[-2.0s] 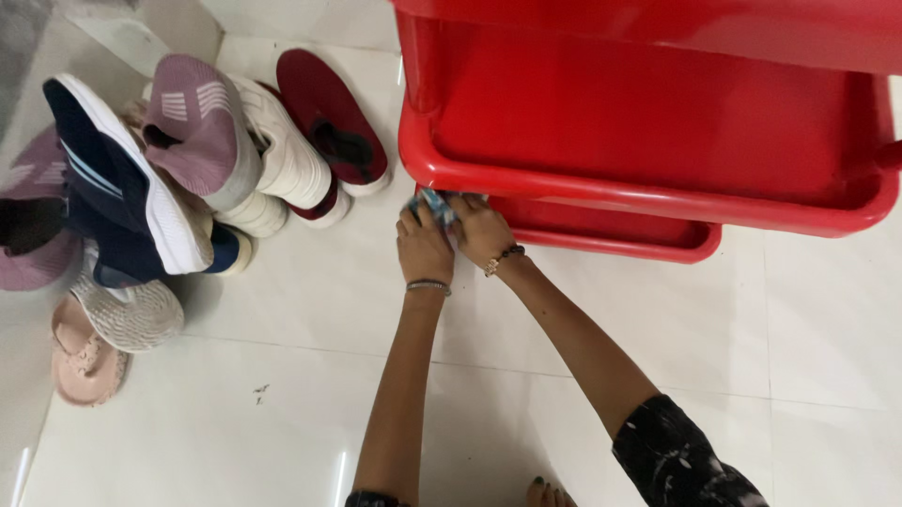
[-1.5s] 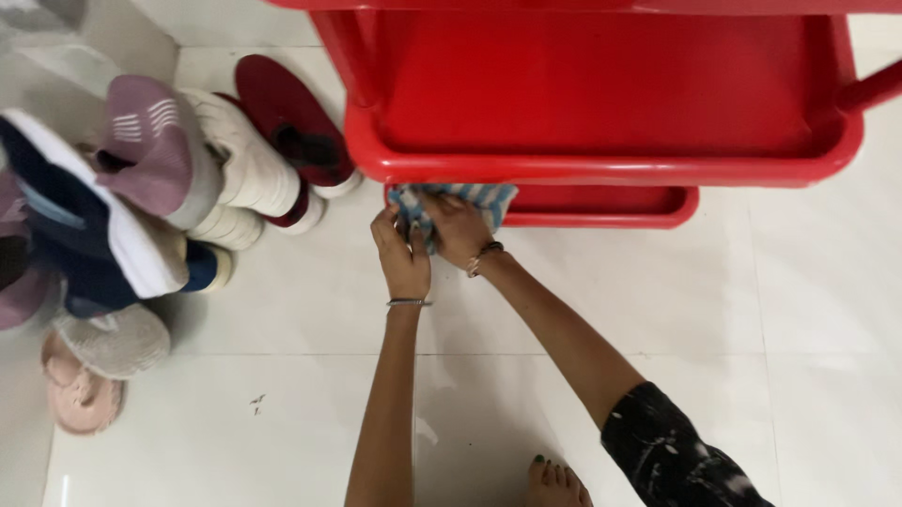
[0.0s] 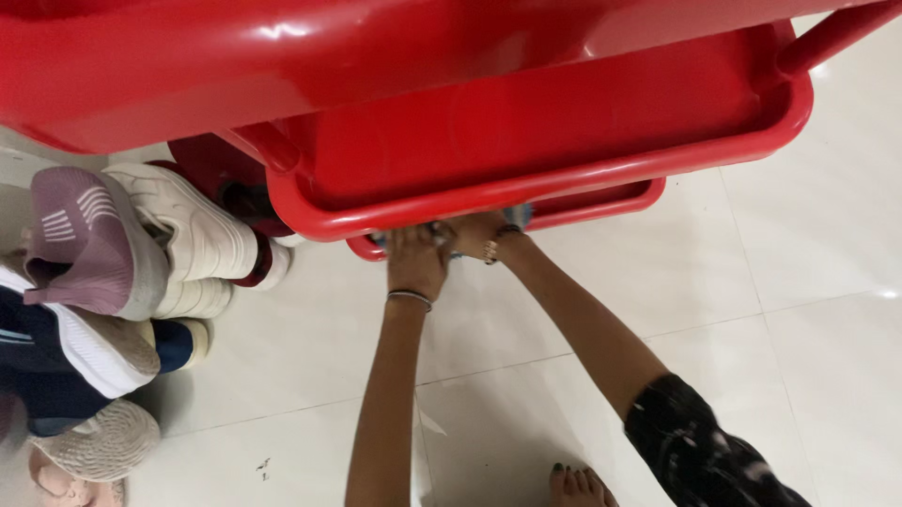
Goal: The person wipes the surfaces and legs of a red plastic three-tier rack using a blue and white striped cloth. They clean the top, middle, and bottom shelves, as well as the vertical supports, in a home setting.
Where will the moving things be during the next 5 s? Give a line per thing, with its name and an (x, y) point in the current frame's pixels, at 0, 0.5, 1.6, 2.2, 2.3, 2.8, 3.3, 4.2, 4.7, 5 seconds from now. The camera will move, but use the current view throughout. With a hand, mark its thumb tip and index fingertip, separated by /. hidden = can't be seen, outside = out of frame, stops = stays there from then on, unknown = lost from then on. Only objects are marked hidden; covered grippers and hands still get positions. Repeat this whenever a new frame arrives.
blue and white striped cloth: (451, 230) (513, 227) (448, 231) (577, 218) (579, 218) (489, 233) (414, 241) (577, 220) (465, 240) (419, 241)
left hand: (450, 244)/(425, 216) (511, 245)/(492, 208) (429, 272)/(425, 237) (553, 234)/(553, 215) (550, 234)/(555, 213) (446, 253)/(448, 224) (418, 266)/(402, 231) (582, 226)/(591, 195) (473, 261)/(469, 224) (412, 274)/(405, 230)
right hand: (440, 228)/(440, 214) (501, 181)/(503, 163) (489, 248)/(465, 226) (616, 225)/(625, 203) (619, 219)/(622, 202) (530, 226)/(523, 208) (459, 234)/(430, 218) (624, 222)/(627, 179) (495, 253)/(477, 218) (444, 258)/(419, 227)

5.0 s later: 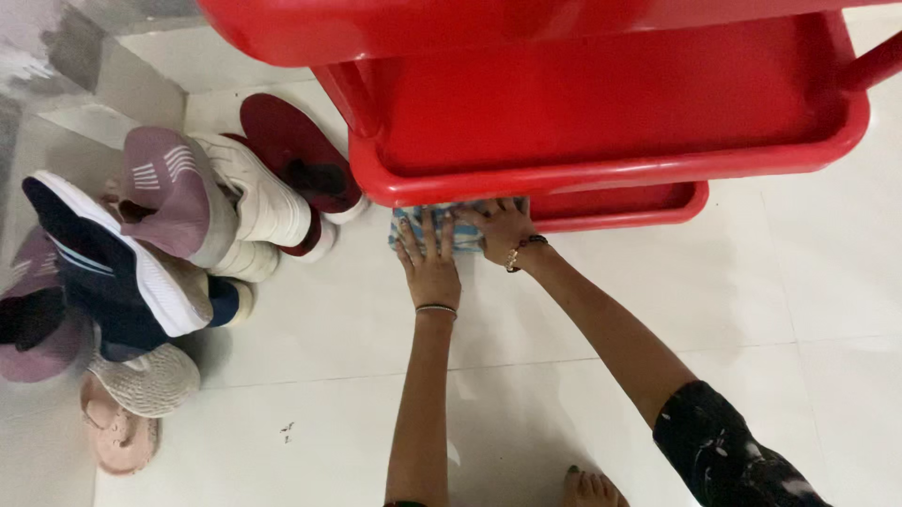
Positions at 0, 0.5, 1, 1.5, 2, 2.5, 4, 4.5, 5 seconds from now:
blue and white striped cloth: (457, 225) (472, 225) (445, 276) (418, 164) (581, 158) (487, 120) (591, 166) (426, 188) (644, 160)
left hand: (446, 257)/(444, 212) (443, 244)/(442, 228) (399, 255)/(417, 234) (426, 203)/(421, 175) (602, 203)/(588, 156) (529, 187)/(490, 140) (557, 146)/(556, 149) (440, 248)/(431, 193) (634, 238)/(665, 169)
right hand: (478, 244)/(457, 212) (517, 244)/(506, 234) (529, 217)/(516, 208) (441, 196)/(439, 173) (607, 183)/(621, 154) (503, 163)/(487, 115) (589, 169)/(606, 170) (441, 185)/(441, 177) (672, 184)/(678, 160)

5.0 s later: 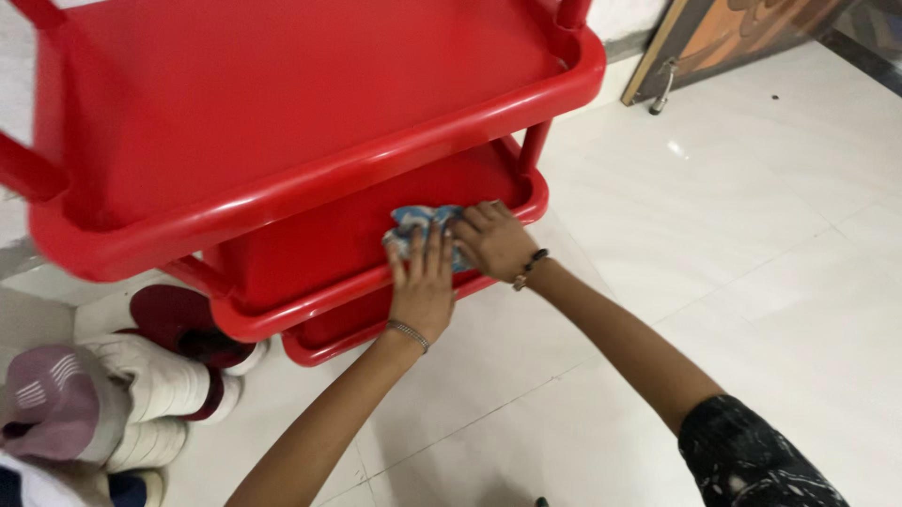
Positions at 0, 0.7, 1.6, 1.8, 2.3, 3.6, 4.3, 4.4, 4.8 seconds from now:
blue and white striped cloth: (430, 232) (499, 194) (420, 238) (368, 263) (294, 280) (486, 174) (429, 195) (432, 198) (443, 207)
left hand: (452, 291)/(443, 234) (492, 204)/(497, 177) (411, 253)/(402, 233) (359, 282)/(351, 261) (299, 312)/(276, 284) (422, 232)/(391, 193) (445, 228)/(444, 179) (447, 227)/(449, 188) (453, 211)/(475, 207)
right hand: (458, 242)/(455, 224) (513, 221)/(511, 192) (433, 253)/(423, 235) (383, 281)/(371, 259) (315, 295)/(295, 275) (425, 160)/(431, 141) (445, 203)/(438, 193) (470, 173)/(455, 156) (484, 170)/(481, 162)

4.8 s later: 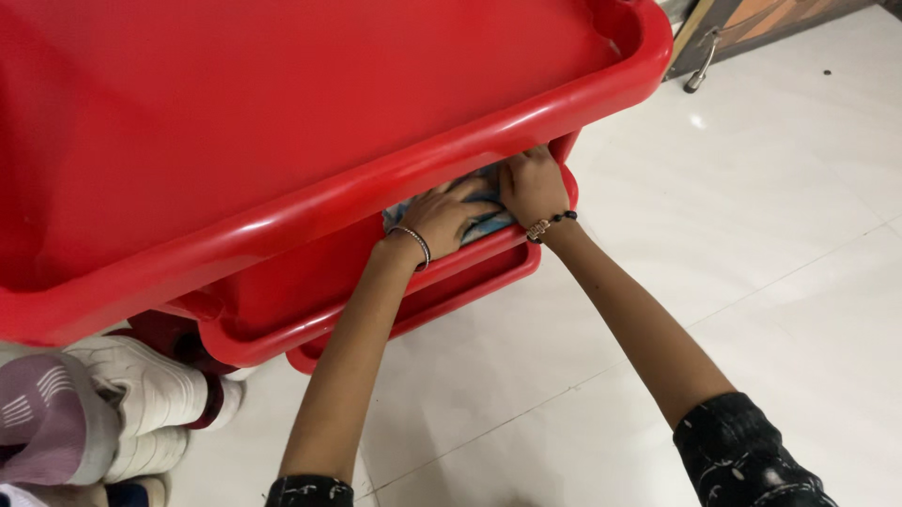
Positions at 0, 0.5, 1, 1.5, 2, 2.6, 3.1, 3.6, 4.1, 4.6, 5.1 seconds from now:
blue and white striped cloth: (462, 207) (457, 209) (367, 244) (361, 233) (300, 250) (438, 206) (444, 225) (384, 200) (450, 94) outside outside
left hand: (472, 213)/(498, 207) (475, 159)/(462, 117) (382, 210)/(373, 200) (359, 252)/(356, 212) (322, 199)/(296, 186) (441, 219)/(431, 179) (463, 261)/(477, 225) (457, 221)/(426, 139) (458, 106)/(444, 60) outside (332, 13)/outside
right hand: (509, 166)/(505, 157) (508, 167)/(505, 148) (507, 165)/(501, 148) (476, 181)/(475, 156) (458, 176)/(455, 140) (437, 198)/(437, 165) (517, 216)/(491, 199) (471, 178)/(462, 131) (499, 106)/(480, 83) (319, 24)/outside outside

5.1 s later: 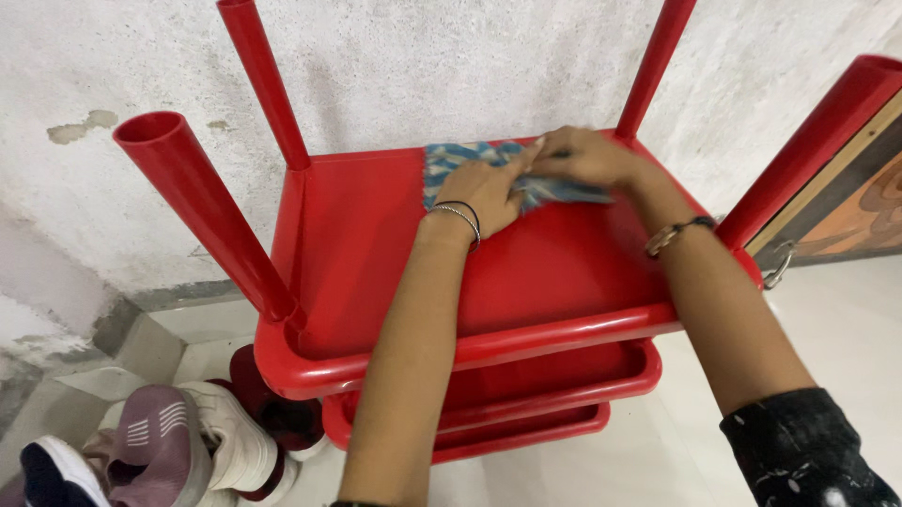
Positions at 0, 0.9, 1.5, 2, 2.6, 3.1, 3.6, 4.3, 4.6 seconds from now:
blue and white striped cloth: (507, 175) (502, 169) (511, 184) (431, 208) (384, 207) (464, 208) (478, 174) (546, 158) (555, 180)
left hand: (524, 193)/(539, 139) (510, 198)/(514, 169) (522, 199)/(513, 183) (456, 204)/(420, 175) (356, 180)/(311, 178) (495, 195)/(484, 155) (506, 206)/(497, 163) (524, 204)/(515, 160) (522, 206)/(514, 181)
right hand: (539, 166)/(541, 163) (531, 144)/(539, 152) (576, 128)/(579, 130) (568, 138)/(575, 136) (560, 150)/(573, 152) (542, 140)/(544, 137) (526, 169)/(511, 142) (595, 165)/(609, 174) (585, 218)/(589, 180)

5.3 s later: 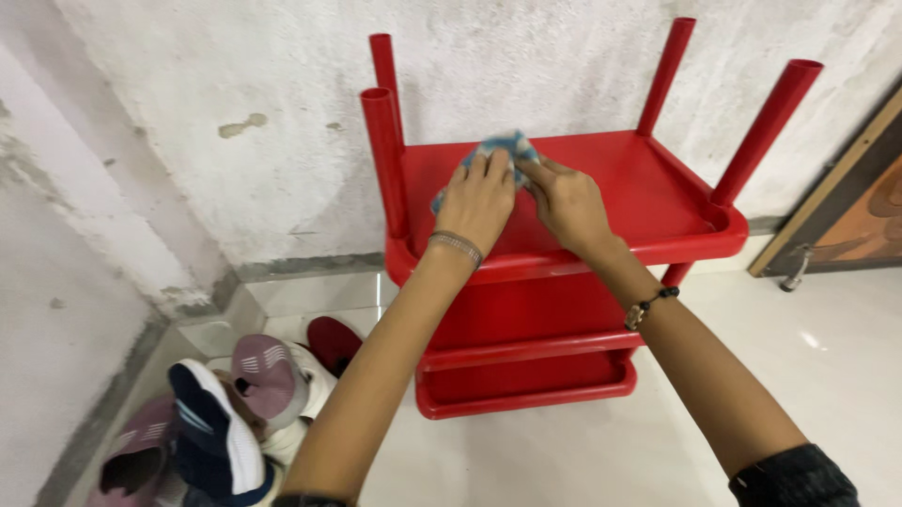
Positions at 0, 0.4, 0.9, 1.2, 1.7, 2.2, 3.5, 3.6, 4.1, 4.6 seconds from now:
blue and white striped cloth: (493, 166) (398, 176) (364, 97) (388, 196) (372, 108) (390, 194) (696, 229) (706, 221) (780, 174) (781, 149)
left hand: (499, 190)/(501, 170) (403, 207)/(365, 158) (379, 119)/(336, 85) (390, 189)/(359, 164) (380, 142)/(335, 89) (375, 199)/(365, 184) (680, 215)/(673, 194) (676, 204)/(670, 177) (750, 137)/(748, 118) (789, 130)/(770, 132)
right hand: (529, 185)/(520, 160) (417, 173)/(421, 147) (394, 126)/(395, 97) (403, 194)/(401, 169) (399, 159)/(399, 105) (415, 207)/(405, 180) (752, 242)/(752, 219) (772, 237)/(769, 214) (842, 169)/(857, 153) (798, 161)/(782, 157)

